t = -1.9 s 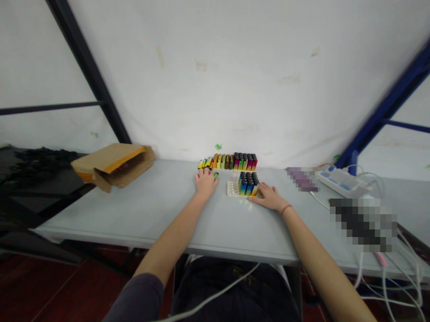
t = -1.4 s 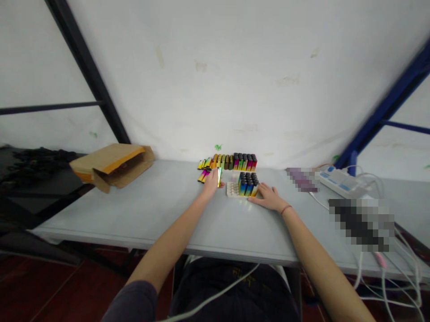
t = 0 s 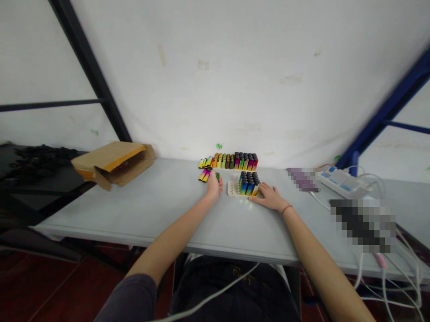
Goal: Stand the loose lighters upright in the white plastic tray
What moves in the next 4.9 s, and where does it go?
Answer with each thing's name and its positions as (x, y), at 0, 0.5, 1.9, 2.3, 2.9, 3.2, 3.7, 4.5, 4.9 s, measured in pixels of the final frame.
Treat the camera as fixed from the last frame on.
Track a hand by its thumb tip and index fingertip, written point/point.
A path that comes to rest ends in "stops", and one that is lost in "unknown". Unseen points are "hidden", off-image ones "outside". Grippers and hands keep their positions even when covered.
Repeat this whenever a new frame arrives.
green and yellow lighter: (218, 178) (219, 180) (221, 179) (221, 179) (233, 178) (235, 178) stops
magenta and yellow lighter: (206, 176) (206, 176) (206, 176) (206, 176) (206, 176) (206, 176) (208, 173) (218, 174) (216, 174)
left hand: (215, 173)/(217, 180) (218, 170)/(221, 175) (221, 172)/(223, 172) (222, 167)/(221, 170) (236, 178)/(237, 171) (236, 178)/(237, 172) (212, 174)/(211, 173) (223, 172)/(222, 176) (220, 172)/(219, 177)

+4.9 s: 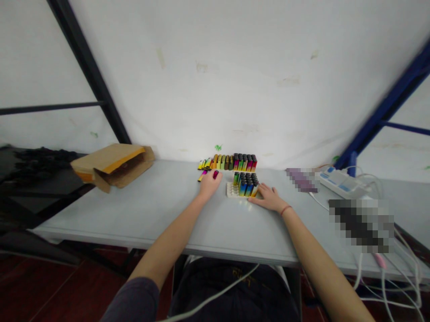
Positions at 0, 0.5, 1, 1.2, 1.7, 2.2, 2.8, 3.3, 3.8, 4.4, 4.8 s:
magenta and yellow lighter: (215, 175) (217, 177) (216, 174) (219, 175) (232, 179) (235, 180) stops
magenta and yellow lighter: (202, 176) (202, 176) (202, 176) (202, 176) (202, 176) (202, 176) (202, 176) (205, 174) (210, 168) (218, 177) (218, 177)
left hand: (219, 173)/(219, 178) (221, 175)/(220, 181) (222, 169)/(220, 170) (226, 171)/(222, 174) (234, 180)/(235, 174) (235, 181)/(237, 174) (234, 179)/(237, 175) (205, 176)/(203, 174) (214, 168)/(215, 167) (224, 175)/(221, 181) (222, 176)/(221, 179)

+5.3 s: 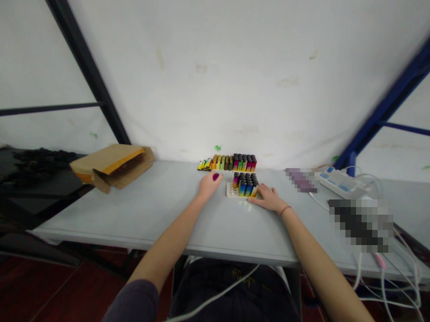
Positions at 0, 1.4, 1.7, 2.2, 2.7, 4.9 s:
magenta and yellow lighter: (215, 177) (221, 177) (232, 182) (235, 183) stops
bunch of yellow and green lighters: (204, 165) (204, 165) (204, 165) (204, 165) (204, 165) (195, 167)
left hand: (220, 175)/(219, 179) (226, 175)/(226, 167) (231, 177)/(235, 173) (236, 182)/(239, 178) (221, 171)/(225, 165) (208, 173)/(210, 170)

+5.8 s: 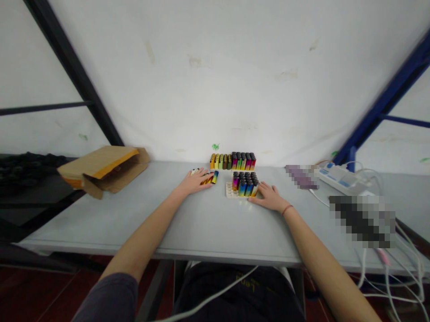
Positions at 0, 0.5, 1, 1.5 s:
left hand: (212, 184)/(214, 174) (220, 179)/(218, 175) (222, 181)/(221, 179) (222, 174)/(220, 174)

